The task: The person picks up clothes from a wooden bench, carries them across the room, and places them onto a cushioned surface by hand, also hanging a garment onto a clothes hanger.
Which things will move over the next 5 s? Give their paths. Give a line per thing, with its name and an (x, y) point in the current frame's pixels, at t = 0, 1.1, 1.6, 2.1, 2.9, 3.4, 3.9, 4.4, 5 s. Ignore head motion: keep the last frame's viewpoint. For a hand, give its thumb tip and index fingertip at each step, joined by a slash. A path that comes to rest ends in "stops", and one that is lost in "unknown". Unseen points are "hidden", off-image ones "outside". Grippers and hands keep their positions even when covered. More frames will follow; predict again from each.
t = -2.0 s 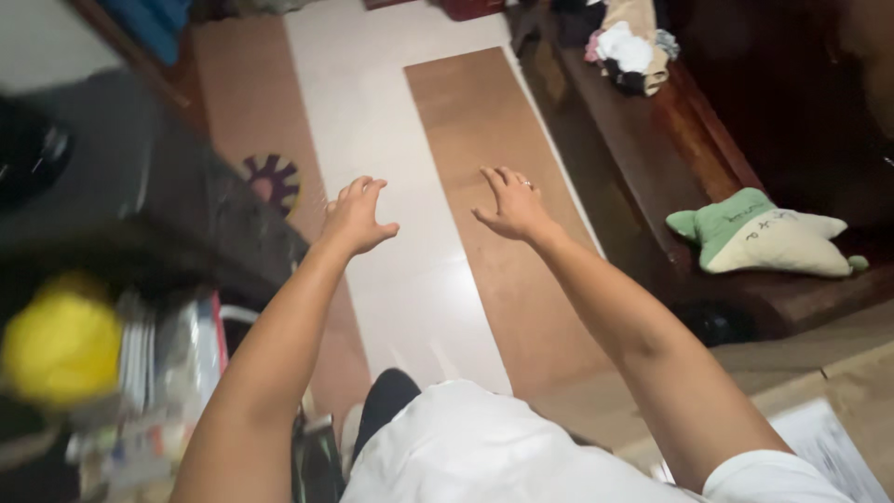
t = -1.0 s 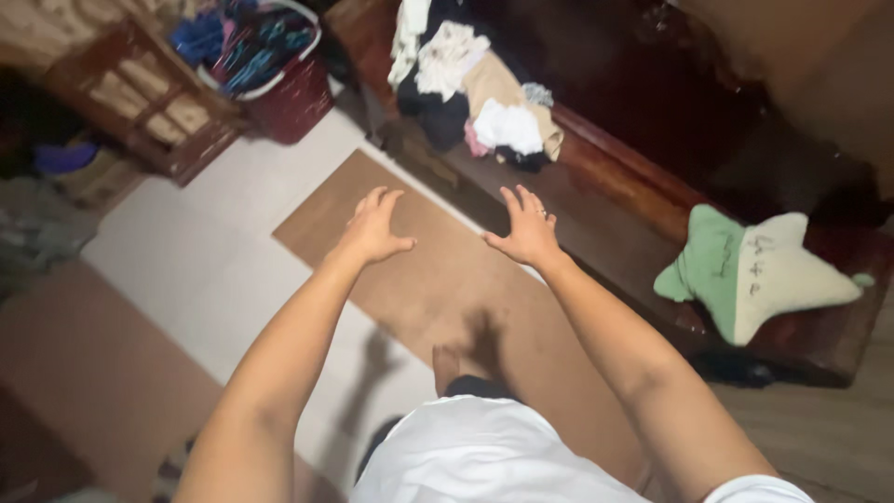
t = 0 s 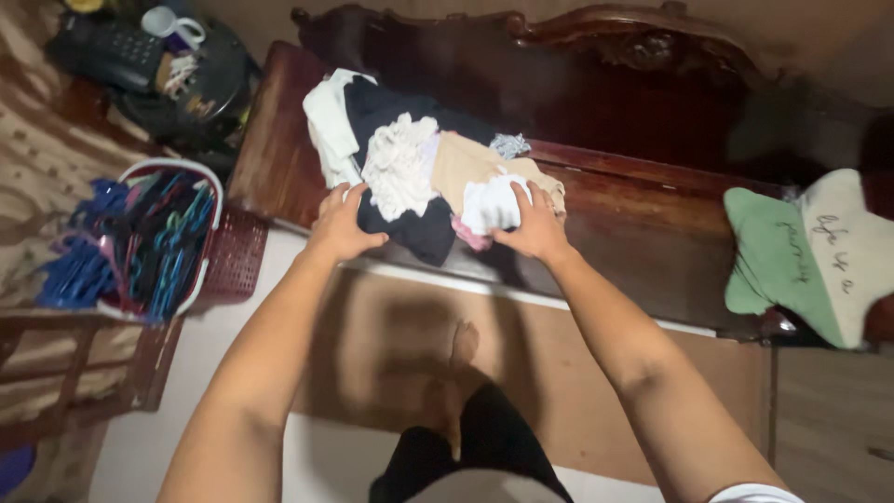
bunch of white lace, lilac and black clothes: (401, 175) (407, 166) (429, 118) (455, 64) (544, 23) (584, 61) (881, 361) outside outside
bunch of beige, white and pink clothes: (492, 189) (498, 191) (501, 142) (553, 104) (706, 156) (734, 191) outside outside outside
left hand: (384, 244)/(363, 185) (429, 192)/(437, 178) (445, 150)/(467, 129) (462, 115)/(503, 79) (531, 59)/(579, 28) (577, 88)/(626, 65) (846, 363)/outside (877, 403)/outside outside
right hand: (493, 236)/(513, 184) (467, 211)/(470, 188) (500, 171)/(502, 145) (547, 145)/(554, 110) (709, 176)/(734, 156) (741, 224)/(771, 198) outside outside outside

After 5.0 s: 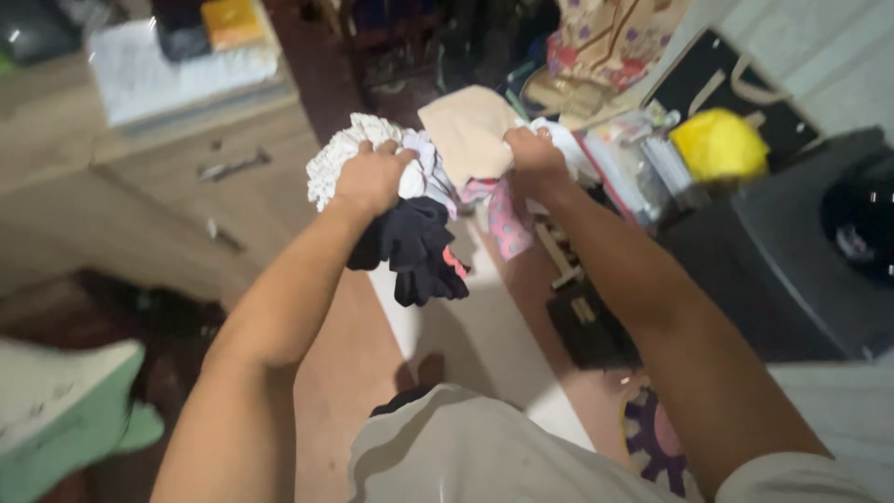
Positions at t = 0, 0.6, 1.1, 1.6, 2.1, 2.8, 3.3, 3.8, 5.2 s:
bunch of white lace, lilac and black clothes: (384, 189) (617, 35) outside outside outside outside outside outside outside
bunch of beige, white and pink clothes: (492, 147) (695, 59) outside outside outside outside outside outside outside
left hand: (394, 187)/(418, 155) (619, 44)/(639, 37) outside outside outside outside outside outside outside
right hand: (520, 169)/(511, 143) (702, 79)/(706, 56) outside outside outside outside outside outside outside

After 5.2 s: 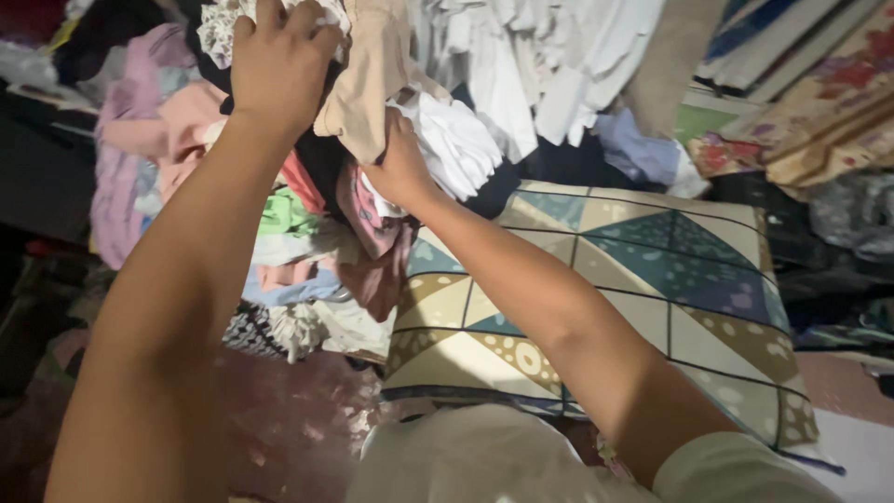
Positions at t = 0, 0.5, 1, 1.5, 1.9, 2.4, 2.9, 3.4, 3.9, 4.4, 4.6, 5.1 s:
bunch of white lace, lilac and black clothes: (272, 35) (291, 62) (290, 71) (286, 73) (288, 71) (291, 79) hidden hidden hidden hidden hidden hidden
bunch of beige, white and pink clothes: (402, 119) (399, 144) (403, 142) (400, 147) (400, 146) (419, 175) (419, 175) hidden hidden hidden hidden hidden
left hand: (314, 57)/(324, 45) (314, 133)/(321, 106) (324, 148)/(327, 118) (322, 156)/(324, 124) (324, 163)/(322, 119) (444, 116)/(453, 78) (750, 331)/(785, 314) outside outside outside outside outside
right hand: (362, 155)/(373, 111) (358, 193)/(360, 150) (358, 199)/(366, 152) (343, 205)/(357, 158) (354, 207)/(362, 156) (469, 190)/(482, 142) (793, 377)/(834, 357) outside outside outside outside outside

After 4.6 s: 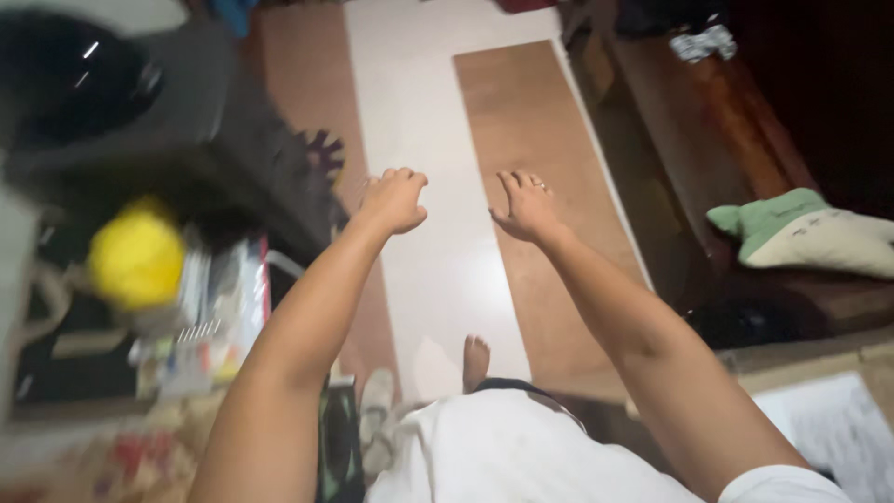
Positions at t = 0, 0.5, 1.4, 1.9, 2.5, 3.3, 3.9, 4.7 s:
black garment bundle with striped cloth: (668, 17) (668, 17) (668, 17) (668, 17) (668, 17) (677, 4) (665, 3) outside
left hand: (418, 211)/(423, 183) (474, 78)/(484, 31) outside outside outside outside outside outside
right hand: (494, 211)/(504, 172) (551, 88)/(575, 52) outside outside outside (663, 28)/(692, 26) (652, 24)/(684, 13) outside

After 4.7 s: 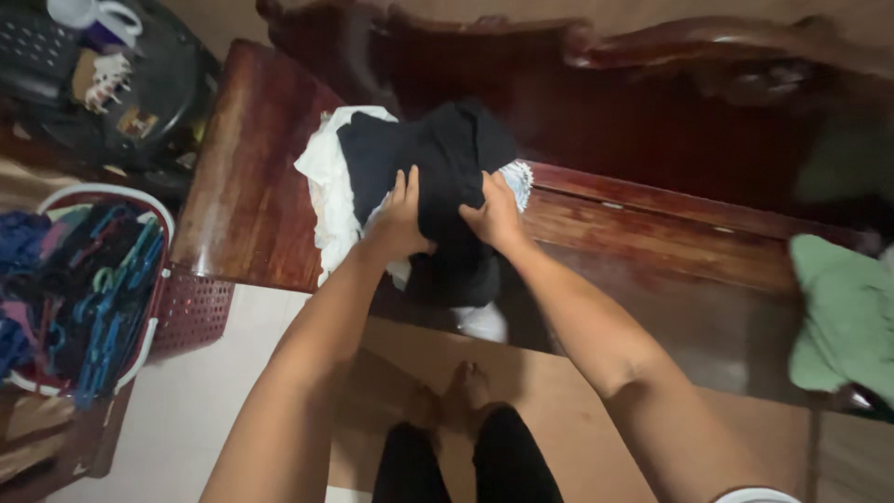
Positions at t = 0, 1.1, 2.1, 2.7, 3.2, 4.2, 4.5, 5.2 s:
black garment bundle with striped cloth: (450, 189) (789, 331) outside outside outside outside outside outside
left hand: (430, 251)/(411, 170) (704, 375)/(757, 257) outside outside outside outside outside outside
right hand: (464, 207)/(470, 176) (778, 354)/(842, 288) outside outside outside outside outside outside

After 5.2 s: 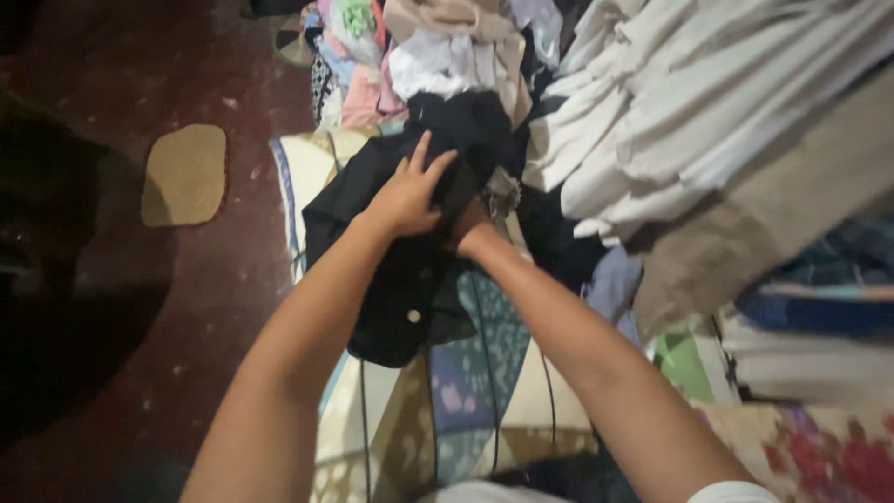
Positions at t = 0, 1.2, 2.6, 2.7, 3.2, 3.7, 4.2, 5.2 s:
black garment bundle with striped cloth: (412, 217) (404, 155) hidden hidden hidden hidden hidden hidden
left hand: (428, 206)/(448, 151) (410, 160)/(421, 107) outside outside outside outside unknown
right hand: (433, 230)/(431, 199) (437, 187)/(441, 141) outside outside outside outside outside unknown

